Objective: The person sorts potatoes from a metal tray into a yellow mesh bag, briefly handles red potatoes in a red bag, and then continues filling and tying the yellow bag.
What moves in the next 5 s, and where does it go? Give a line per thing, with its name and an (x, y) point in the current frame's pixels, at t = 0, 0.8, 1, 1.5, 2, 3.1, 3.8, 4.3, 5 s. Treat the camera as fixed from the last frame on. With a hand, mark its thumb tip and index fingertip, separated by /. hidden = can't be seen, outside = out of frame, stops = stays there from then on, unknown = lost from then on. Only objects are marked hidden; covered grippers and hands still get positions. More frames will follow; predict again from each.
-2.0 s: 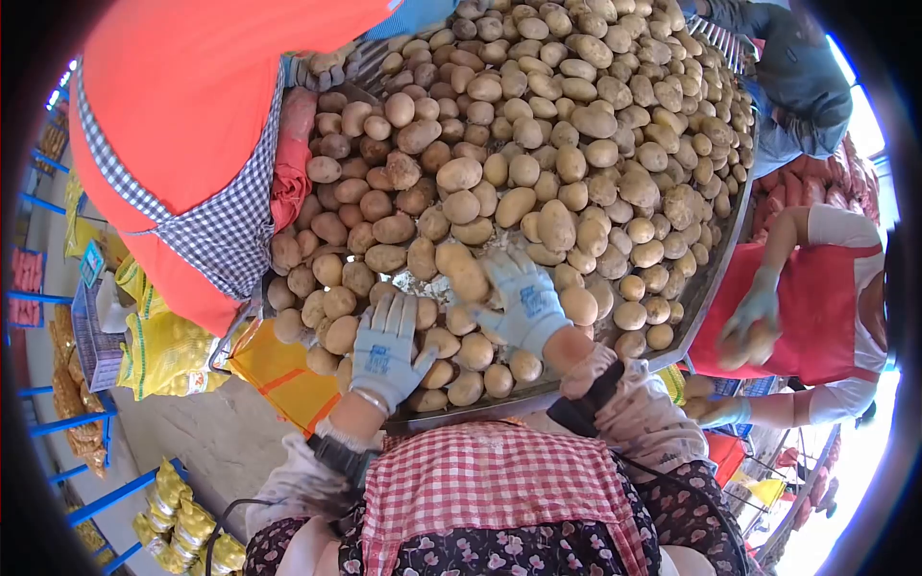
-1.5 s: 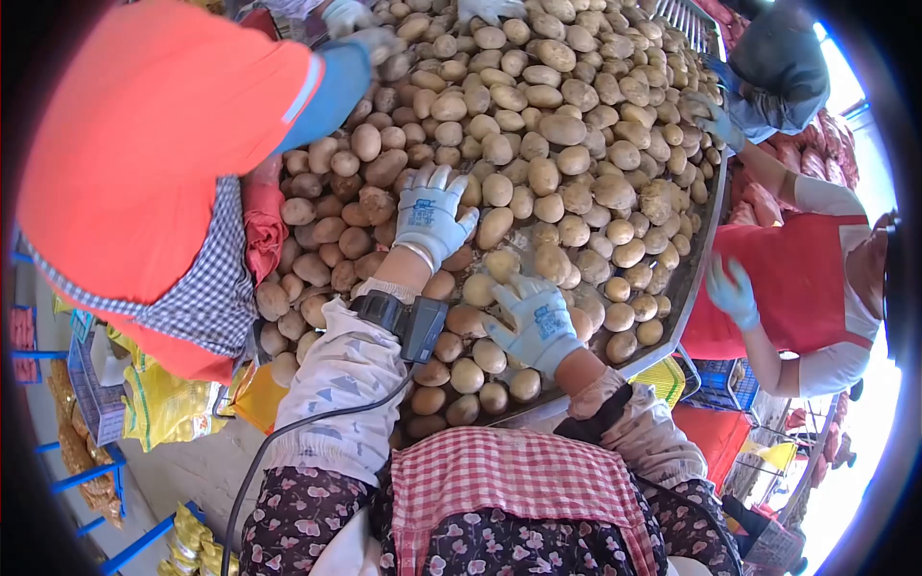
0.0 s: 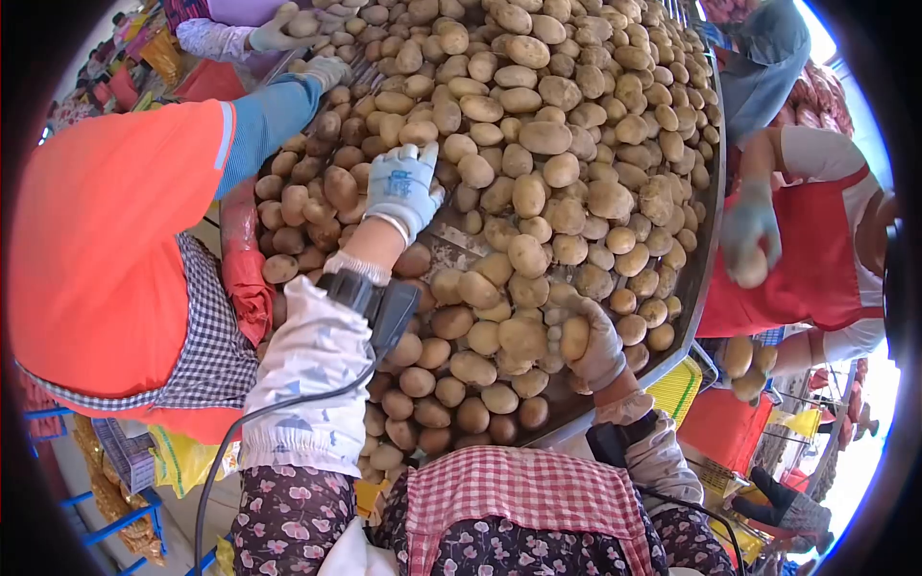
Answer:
first handful of potatoes: (573, 338) (570, 339) (575, 341) (579, 349) (574, 342) (590, 348) (638, 412) (713, 432) hidden
left hand: (449, 193)/(444, 173) (435, 198)/(430, 181) (459, 223)/(431, 198) (500, 273)/(503, 238) (435, 169)/(404, 141) (474, 207)/(501, 219) (644, 424)/(671, 388) (716, 452)/(745, 410) (660, 437)/(670, 423)
right hand: (583, 302)/(559, 303) (584, 285)/(537, 283) (587, 293)/(546, 290) (594, 296)/(548, 287) (595, 300)/(548, 300) (619, 306)/(575, 299) (670, 367)/(634, 357) (734, 427)/(728, 409) (740, 450)/(729, 437)

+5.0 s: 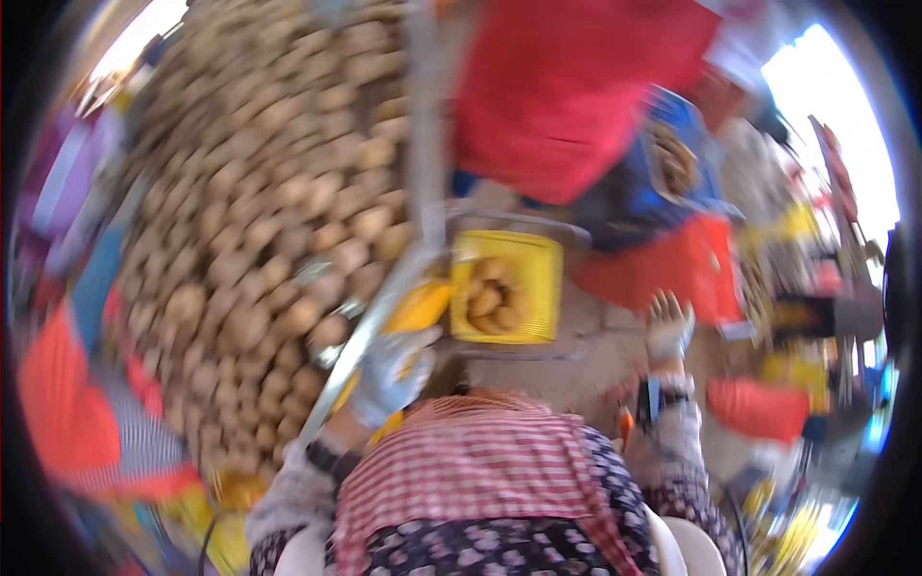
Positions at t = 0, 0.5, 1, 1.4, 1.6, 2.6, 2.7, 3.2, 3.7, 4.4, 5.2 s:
left hand: (428, 358)/(432, 335) (266, 417)/(218, 406) (253, 446)/(221, 427) (211, 444)/(202, 431) (204, 434)/(196, 429) (194, 417)/(182, 403) (191, 411)/(181, 398) (171, 454)/(171, 449) (191, 425)/(178, 412) (191, 375)/(175, 373) (192, 372)/(178, 362)
right hand: (691, 301)/(670, 291) (308, 395)/(268, 359) (286, 408)/(252, 374) (266, 417)/(238, 393) (267, 427)/(242, 406) (246, 363)/(248, 357) (240, 368)/(241, 362) (246, 362)/(247, 353) (238, 406)/(239, 397) (243, 342)/(244, 339) (234, 335)/(238, 341)

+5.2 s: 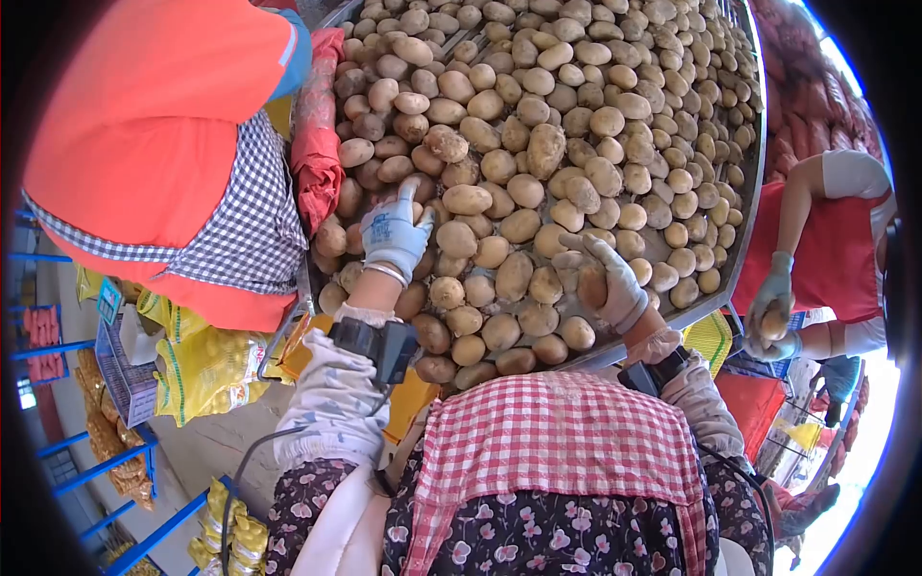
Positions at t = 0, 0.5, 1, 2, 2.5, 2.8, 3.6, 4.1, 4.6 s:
second handful of potatoes: (592, 287) (619, 280) (612, 310) (686, 324) (705, 440) (779, 434) hidden hidden hidden
yellow mesh bag with potatoes: (706, 340) (706, 340) (706, 340) (706, 340) (706, 340) (706, 340) (671, 361) (686, 359) (751, 378)
left hand: (433, 213)/(413, 184) (441, 267)/(430, 226) (531, 290)/(511, 250) (521, 279)/(513, 236) (512, 242)/(498, 206) (671, 328)/(678, 304) (649, 330)/(639, 334) (673, 321)/(668, 323) (722, 322)/(719, 318)
right hand: (595, 240)/(562, 239) (631, 254)/(591, 242) (617, 281)/(586, 266) (727, 315)/(698, 292) (731, 443)/(726, 429) (766, 446)/(758, 436) (671, 437)/(669, 435) (667, 438)/(667, 436) (681, 443)/(689, 433)

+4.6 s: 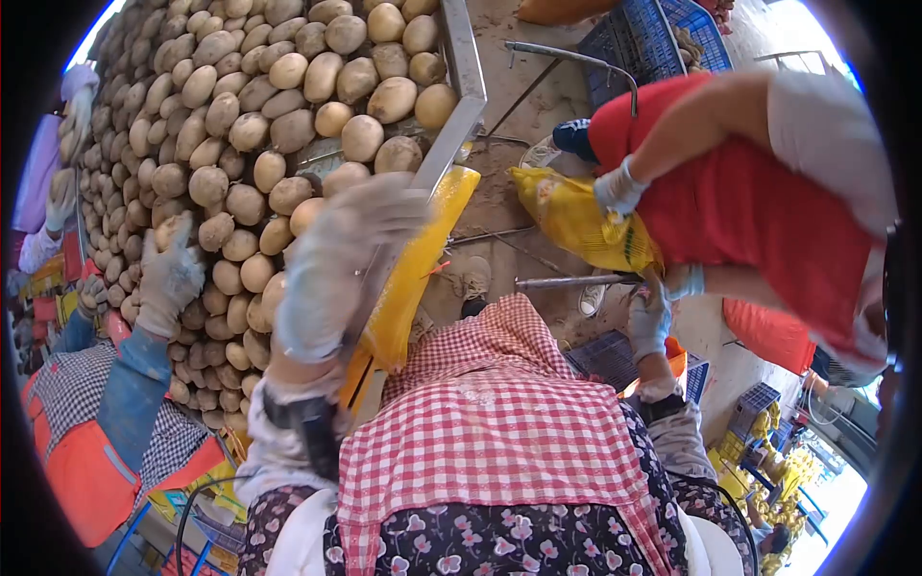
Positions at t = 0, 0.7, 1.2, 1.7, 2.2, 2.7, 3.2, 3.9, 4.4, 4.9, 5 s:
empty yellow mesh bag: (418, 266) (418, 266) (445, 261) (451, 239) (519, 211) (601, 209) (582, 207) (557, 179) (601, 182) (576, 176) (574, 165)
left hand: (363, 222)/(406, 187) (314, 316)/(283, 271) (307, 258)/(270, 216) (310, 259)/(272, 214) (346, 285)/(333, 252) (466, 234)/(480, 226) (583, 211)/(563, 197) (547, 182)/(535, 132) (564, 167)/(566, 144) (609, 201)/(598, 157) (593, 177)/(565, 149)
right hand: (633, 294)/(636, 275) (401, 260)/(404, 268) (436, 258)/(443, 256) (485, 176)/(474, 189) (588, 157)/(548, 158) (745, 208)/(715, 193) (716, 219)/(723, 211) (607, 158)/(591, 166) (652, 147)/(655, 155) (612, 162)/(602, 165) (611, 162)/(602, 164)

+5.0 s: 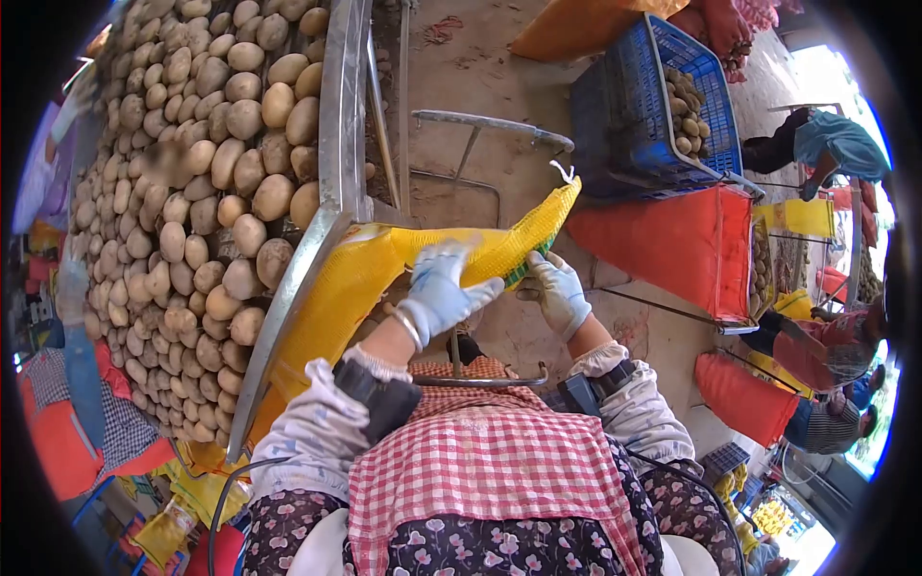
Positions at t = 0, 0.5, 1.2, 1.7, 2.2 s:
empty yellow mesh bag: (497, 248) (519, 250) (481, 256) (464, 263) (476, 208)
left hand: (493, 277)/(469, 240) (492, 291)/(490, 285) (458, 296)/(458, 284) (420, 262)/(424, 264) (488, 251)/(480, 242)
right hand: (531, 252)/(522, 252) (510, 260)/(490, 273) (476, 247)/(485, 266) (500, 266)/(503, 283) (512, 227)/(505, 194)

